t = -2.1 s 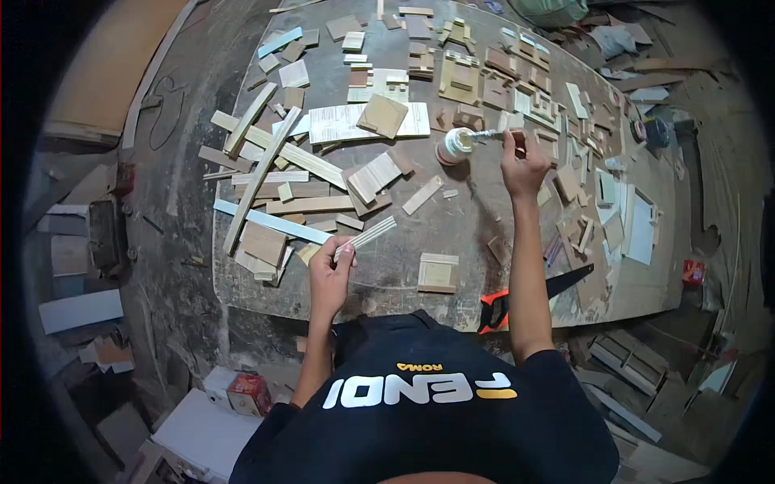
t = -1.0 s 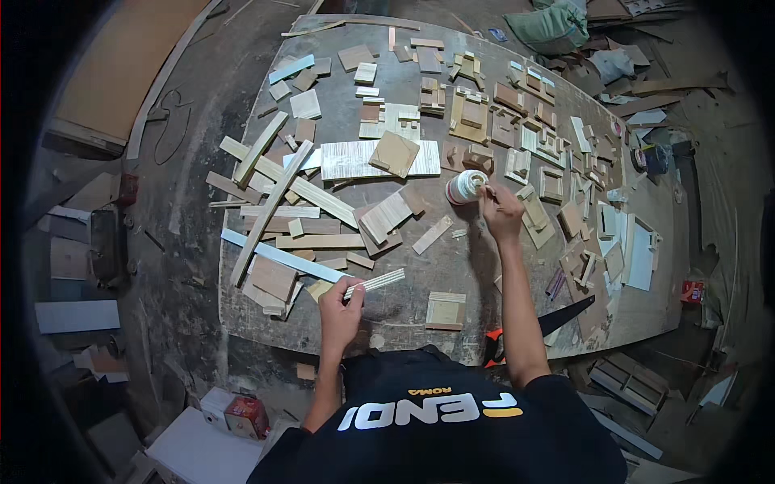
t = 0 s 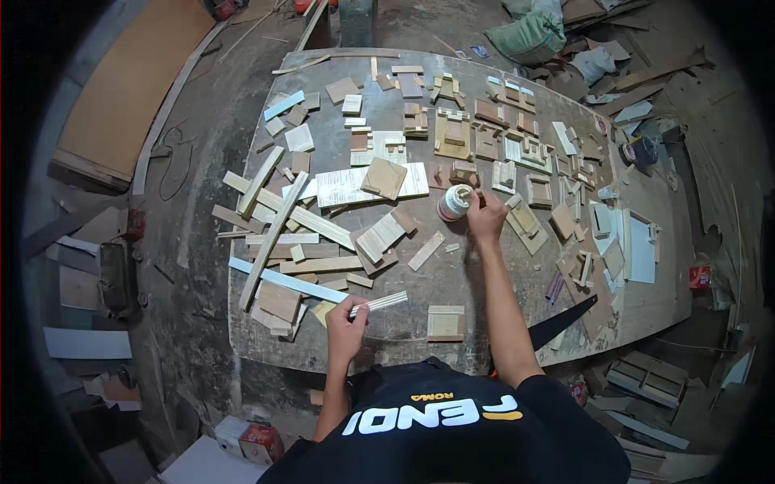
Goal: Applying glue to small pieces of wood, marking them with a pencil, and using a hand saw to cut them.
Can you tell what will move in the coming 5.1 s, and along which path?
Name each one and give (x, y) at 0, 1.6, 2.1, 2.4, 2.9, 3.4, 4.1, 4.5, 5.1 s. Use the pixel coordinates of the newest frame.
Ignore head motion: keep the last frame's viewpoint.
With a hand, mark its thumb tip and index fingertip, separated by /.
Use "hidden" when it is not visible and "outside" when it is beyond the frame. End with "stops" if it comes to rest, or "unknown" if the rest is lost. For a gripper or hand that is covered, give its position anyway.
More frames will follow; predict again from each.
glue-coated wooden brush: (472, 194) (490, 186) (506, 195) (537, 234) (554, 290) (566, 308) (561, 311) (564, 304) (559, 300)
bundle of thin wooden strips: (379, 304) (382, 305) (392, 281) (434, 272) (454, 319) (470, 339) (473, 334) (471, 329) (468, 322)
left hand: (366, 304)/(368, 307) (367, 307)/(370, 309) (374, 288)/(378, 287) (404, 281)/(412, 279) (434, 326)/(439, 318) (441, 348)/(446, 338) (441, 340)/(447, 332) unknown
right hand: (475, 193)/(476, 193) (519, 178)/(516, 182) (564, 204)/(557, 199) (598, 260)/(597, 246) (622, 316)/(624, 305) (632, 334)/(636, 324) (630, 332)/(633, 322) (630, 330)/(632, 319) (627, 323)/(630, 313)

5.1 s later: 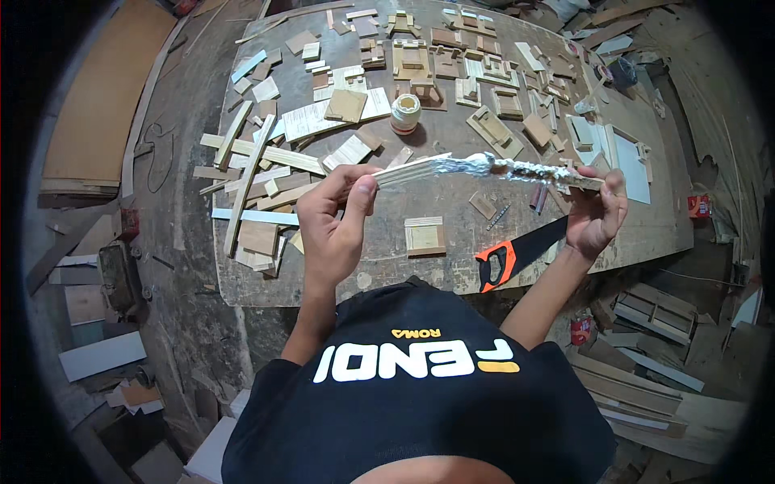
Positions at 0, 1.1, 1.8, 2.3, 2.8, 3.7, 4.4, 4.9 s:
glue-coated wooden brush: (523, 171) (517, 169) (513, 168) (511, 168) (510, 164) (516, 144) (433, 91) (415, 97)
bundle of thin wooden strips: (403, 172) (398, 172) (396, 171) (397, 171) (378, 172) (347, 175) (330, 162) (340, 162)
right hand: (608, 190)/(609, 180) (604, 186)/(603, 176) (597, 187)/(599, 177) (597, 182)/(598, 172) (590, 179)/(590, 168) (585, 178)/(586, 167) (455, 84)/(453, 82) (427, 97)/(422, 94)

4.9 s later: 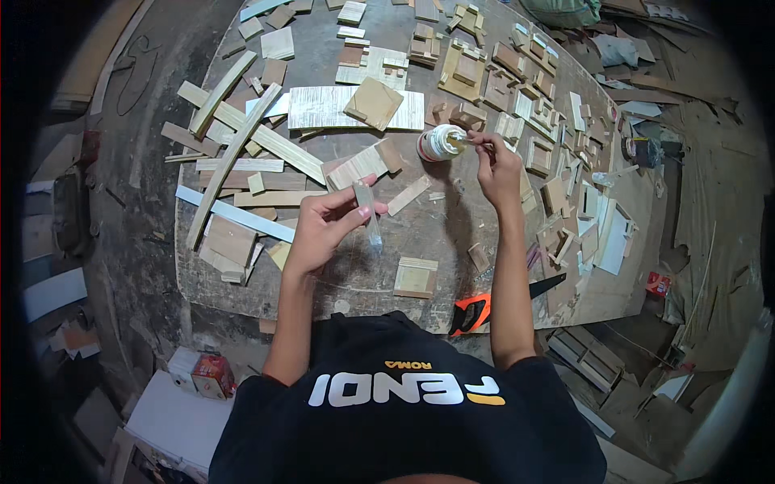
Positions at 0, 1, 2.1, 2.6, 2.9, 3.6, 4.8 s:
glue-coated wooden brush: (470, 139) (466, 136) (509, 142) (551, 239) (549, 265) (564, 295) (551, 299)
bundle of thin wooden strips: (368, 215) (385, 232) (394, 240) (445, 302) (463, 346) (463, 363) (476, 373)
left hand: (369, 209)/(376, 189) (387, 234)/(389, 200) (396, 231)/(400, 202) (449, 292)/(459, 273) (471, 342)/(482, 328) (471, 363)/(482, 334) (488, 368)/(496, 358)
right hand: (483, 145)/(479, 140) (474, 137)/(472, 133) (558, 150)/(556, 144) (621, 264)/(612, 252) (621, 289)/(608, 288) (624, 333)/(619, 321) (607, 329)/(611, 322)

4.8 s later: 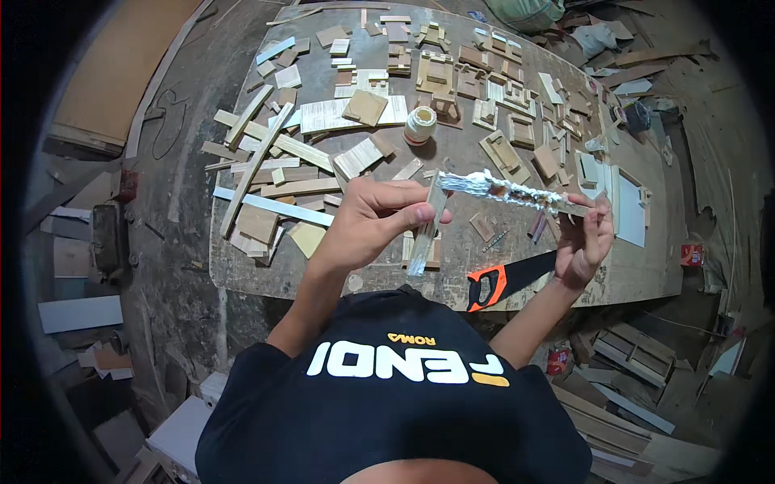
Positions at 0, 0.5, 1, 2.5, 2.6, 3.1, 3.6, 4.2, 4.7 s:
glue-coated wooden brush: (521, 196) (516, 192) (510, 176) (514, 203) (509, 210) (510, 232) (530, 184) (446, 109) (431, 114)
bundle of thin wooden strips: (427, 224) (422, 210) (415, 194) (414, 213) (413, 215) (406, 233) (383, 228) (349, 195) (359, 190)
left hand: (434, 212)/(445, 209) (429, 200)/(437, 196) (421, 190)/(426, 179) (413, 199)/(424, 195) (412, 198)/(423, 193) (405, 217)/(419, 207) (380, 215)/(391, 204) (344, 183)/(350, 176) (354, 180)/(361, 175)
right hand: (592, 210)/(597, 208) (592, 202)/(593, 200) (586, 182)/(581, 182) (595, 258)/(599, 258) (591, 264)/(595, 258) (583, 290)/(590, 286) (588, 234)/(588, 231) (453, 104)/(459, 105) (431, 114)/(437, 111)

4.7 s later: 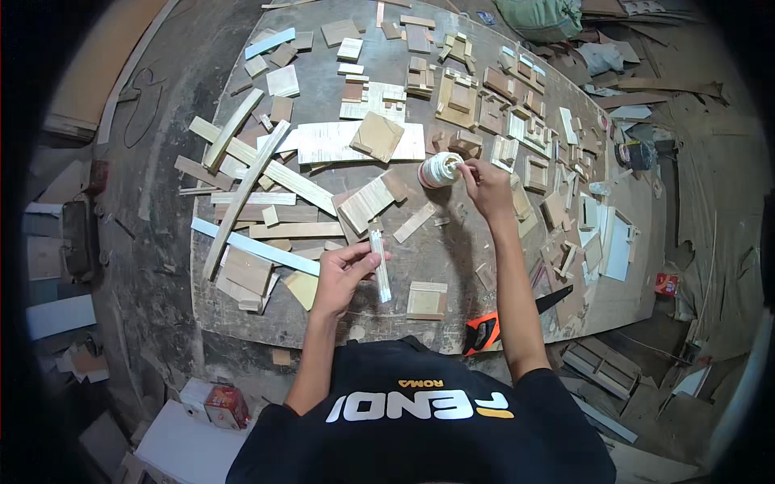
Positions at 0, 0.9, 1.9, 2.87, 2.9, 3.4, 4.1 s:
glue-coated wooden brush: (461, 167) (454, 165) (458, 164) (509, 182) (510, 187) (542, 286) (541, 300)
bundle of thin wooden strips: (380, 266) (373, 279) (366, 282) (403, 286) (403, 287) (464, 352) (474, 370)
left hand: (376, 256)/(381, 245) (371, 270)/(377, 261) (362, 274)/(367, 262) (401, 277)/(406, 263) (403, 277)/(407, 263) (472, 345)/(476, 322) (483, 365)/(492, 347)
right hand: (461, 167)/(468, 164) (452, 167)/(460, 168) (457, 159)/(463, 159) (566, 189)/(555, 191) (572, 197)/(560, 197) (616, 309)/(607, 299) (615, 318)/(600, 314)

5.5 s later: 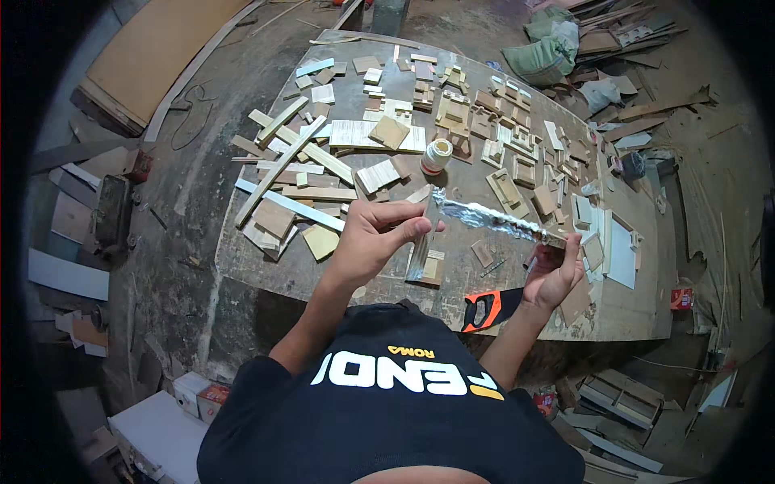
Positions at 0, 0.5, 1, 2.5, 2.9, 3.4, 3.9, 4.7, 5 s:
glue-coated wooden brush: (506, 224) (506, 219) (510, 219) (506, 211) (503, 207) (496, 203) (498, 201) (489, 192) (488, 194)
bundle of thin wooden strips: (424, 235) (428, 236) (429, 231) (424, 219) (425, 219) (424, 217) (426, 209) (428, 193) (429, 196)
left hand: (426, 224)/(435, 212) (427, 222)/(437, 212) (426, 221)/(437, 208) (423, 208)/(431, 196) (423, 205)/(432, 196) (423, 202)/(432, 193) (424, 196)/(433, 190) (428, 184)/(436, 181) (429, 186)/(437, 184)
right hand: (580, 237)/(564, 237) (582, 233)/(568, 233) (587, 236)/(572, 236) (577, 223)/(566, 225) (579, 223)/(564, 223) (567, 215)/(554, 218) (564, 210)/(554, 211) (554, 194)/(542, 198) (553, 195)/(543, 197)

